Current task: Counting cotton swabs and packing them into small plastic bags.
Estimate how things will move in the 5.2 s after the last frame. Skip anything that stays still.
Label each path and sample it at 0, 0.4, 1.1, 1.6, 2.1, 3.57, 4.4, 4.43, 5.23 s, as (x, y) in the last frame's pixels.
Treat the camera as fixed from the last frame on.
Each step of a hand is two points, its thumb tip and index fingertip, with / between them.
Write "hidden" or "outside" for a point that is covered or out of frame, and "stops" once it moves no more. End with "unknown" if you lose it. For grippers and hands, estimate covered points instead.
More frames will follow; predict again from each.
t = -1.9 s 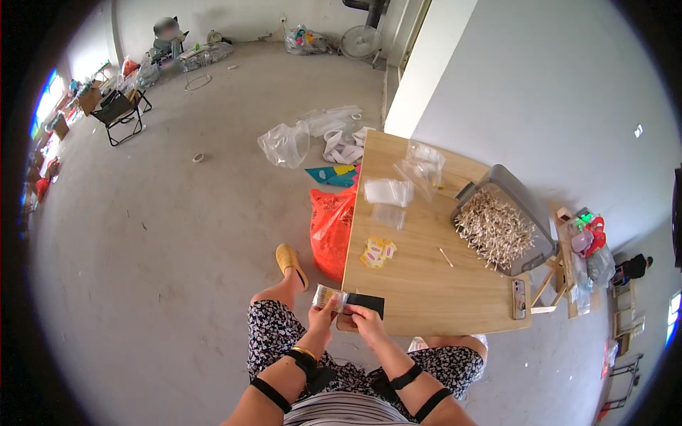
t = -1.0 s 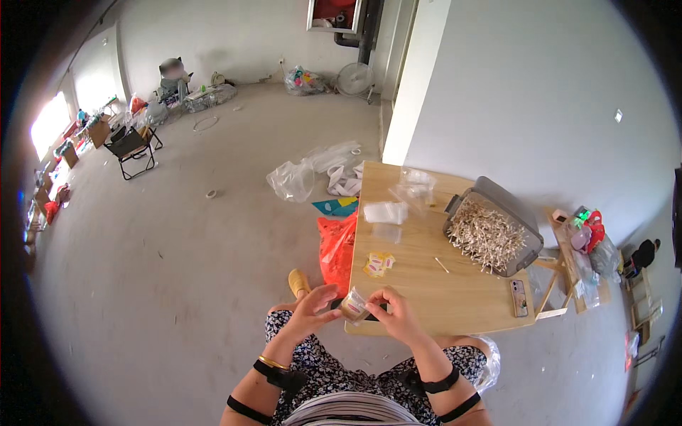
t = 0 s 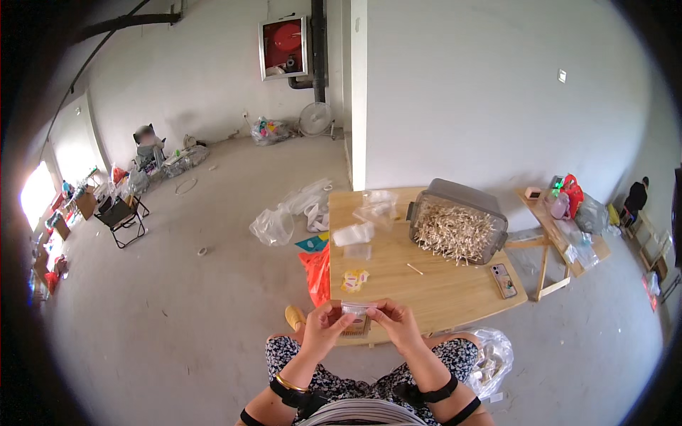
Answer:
small clear bag filled with cotton swabs: (355, 317) (358, 316) (362, 315) (365, 321) (363, 333) (379, 322) hidden hidden hidden
left hand: (351, 314)/(351, 308) (350, 309)/(350, 305) (359, 308)/(356, 304) (361, 316)/(352, 320) (359, 327)/(352, 329) (381, 332)/(383, 312) (350, 325)/(352, 317) (354, 325)/(356, 318) (366, 315)/(363, 309)
right hand: (368, 311)/(364, 307) (372, 307)/(367, 306) (372, 306)/(372, 305) (366, 316)/(370, 318) (361, 330)/(371, 333) (381, 325)/(381, 317) (490, 386)/(488, 388) (489, 387)/(487, 389) (482, 335)/(480, 334)

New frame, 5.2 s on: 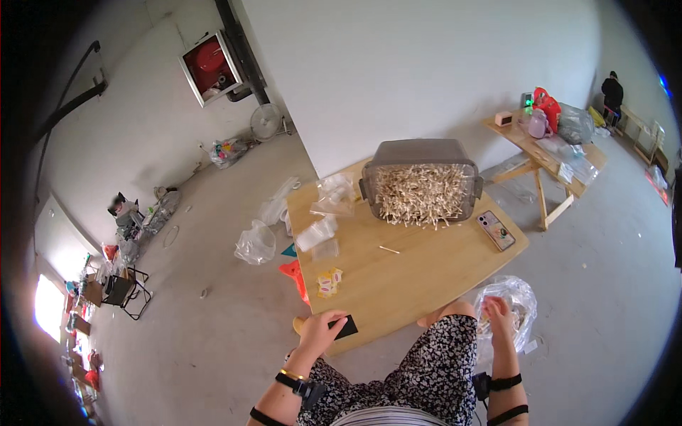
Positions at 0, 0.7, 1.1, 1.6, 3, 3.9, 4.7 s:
small empty clear plastic bag: hidden (327, 253) (329, 249) (345, 286) (326, 340) (326, 346) (342, 330)
left hand: (346, 320)/(343, 314) (351, 269)/(337, 254) (343, 268)/(327, 251) (347, 318)/(338, 294) (315, 338)/(308, 335) (338, 361)/(326, 327) (347, 345)/(345, 325)
right hand: (490, 300)/(487, 298) (385, 303)/(389, 285) (384, 300)/(386, 285) (350, 293)/(353, 294) (336, 335)/(342, 333) (337, 344)/(341, 341) (348, 332)/(353, 330)

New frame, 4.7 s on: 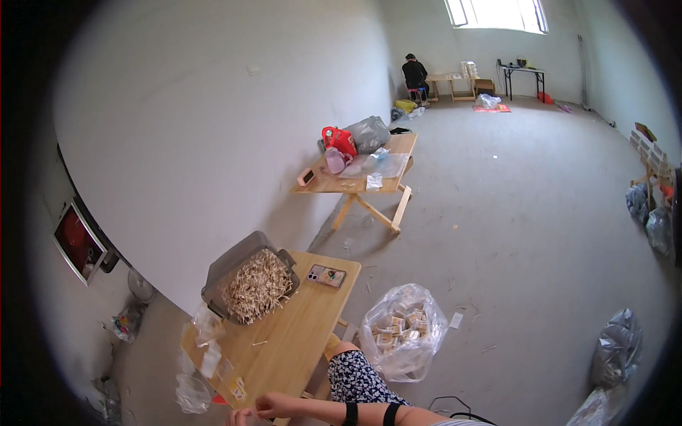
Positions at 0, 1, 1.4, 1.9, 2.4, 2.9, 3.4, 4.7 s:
small empty clear plastic bag: (253, 416) hidden hidden outside outside outside hidden outside
left hand: (264, 424)/(247, 411) outside/(280, 417) outside/(278, 418) outside outside outside (283, 422)/(260, 410) (302, 402)/(285, 392)
right hand: (257, 415)/(263, 413) (285, 374)/(287, 380) (295, 374)/(296, 379) (313, 365)/(310, 368) (317, 355)/(318, 360) (324, 352)/(325, 356) (323, 353)/(324, 356) (291, 298)/(285, 295)

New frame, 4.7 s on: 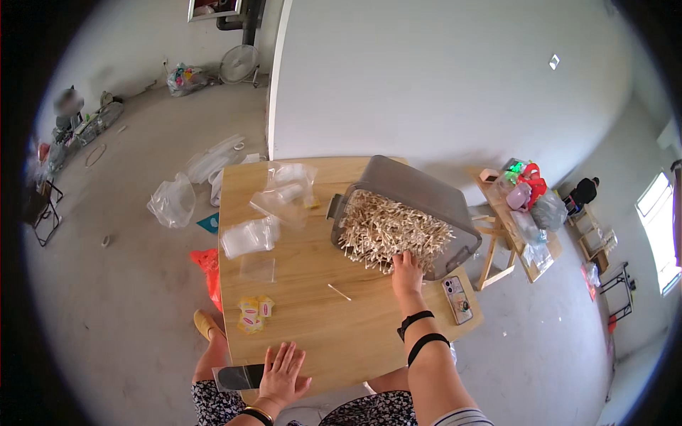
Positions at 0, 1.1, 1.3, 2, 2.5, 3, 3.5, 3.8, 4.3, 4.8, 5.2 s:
bunch of wooden cotton swabs: (404, 257) (349, 293) (349, 293) (345, 292) (337, 304) (322, 311) (324, 313) (324, 313) (326, 313) (323, 314) (330, 312)
left hand: (309, 380)/(301, 354) (310, 378)/(302, 350) (314, 375)/(306, 348) (313, 375)/(303, 349) (314, 376)/(305, 349) (311, 378)/(304, 352) (313, 298)/(301, 274) (329, 284)/(322, 265) (313, 335)/(311, 297) (304, 341)/(297, 307) (316, 322)/(316, 286)
right hand: (396, 268)/(394, 260) (411, 327)/(412, 312) (400, 321)/(403, 315) (347, 317)/(362, 270) (342, 317)/(352, 299) (332, 321)/(339, 313) (328, 325)/(337, 313) (327, 328)/(335, 315) (329, 326)/(340, 307) (324, 322)/(335, 305) (325, 322)/(333, 305)

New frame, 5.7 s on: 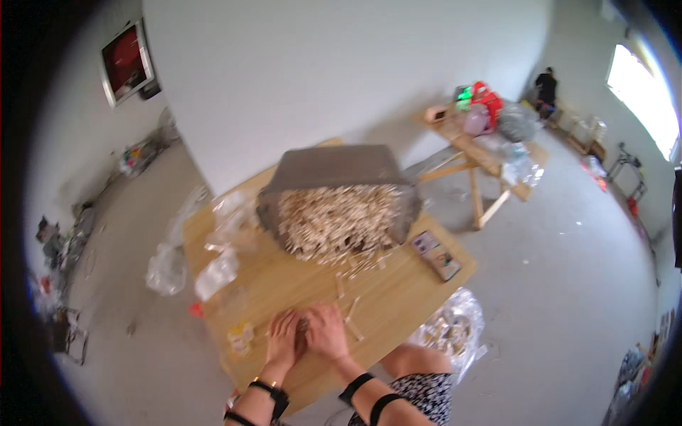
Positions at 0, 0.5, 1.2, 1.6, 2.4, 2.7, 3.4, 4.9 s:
bunch of wooden cotton swabs: (303, 326) (296, 326) (291, 329) (285, 328) (293, 331) (297, 332) (306, 334) (312, 336)
left hand: (305, 336)/(299, 314) (307, 340)/(288, 315) (301, 339)/(287, 320) (295, 338)/(284, 318) (301, 343)/(287, 320) (307, 345)/(296, 318) (315, 348)/(300, 322) (318, 341)/(303, 326)
right hand: (309, 329)/(310, 309) (299, 332)/(299, 314) (297, 326)/(301, 309) (289, 333)/(289, 313) (290, 336)/(286, 317) (301, 331)/(300, 311) (312, 329)/(306, 313) (327, 334)/(322, 328)

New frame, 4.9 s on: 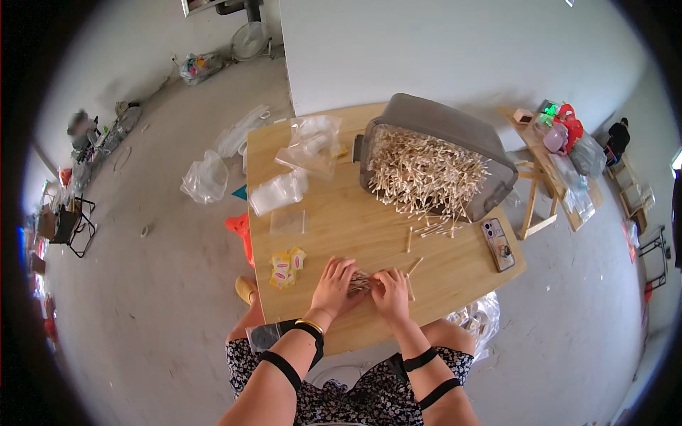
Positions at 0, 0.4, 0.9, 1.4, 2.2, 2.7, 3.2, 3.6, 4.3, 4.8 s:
bunch of wooden cotton swabs: (359, 282) (358, 281) (350, 278) (354, 277) (354, 272) (351, 292) (351, 290) (342, 291) (344, 285) (342, 281)
left hand: (363, 290)/(354, 269) (364, 291)/(353, 261) (361, 291)/(357, 263) (360, 293)/(353, 264) (362, 285)/(347, 251) (356, 307)/(345, 275) (358, 305)/(347, 274) (353, 307)/(336, 270) (354, 306)/(341, 273) (356, 297)/(340, 265)
right hand: (376, 285)/(374, 277) (373, 271)/(373, 265) (355, 264)/(350, 251) (375, 283)/(376, 264) (370, 283)/(373, 265) (371, 284)/(373, 264) (372, 283)/(374, 265) (350, 280)/(349, 264) (369, 292)/(374, 274) (369, 290)/(373, 273)

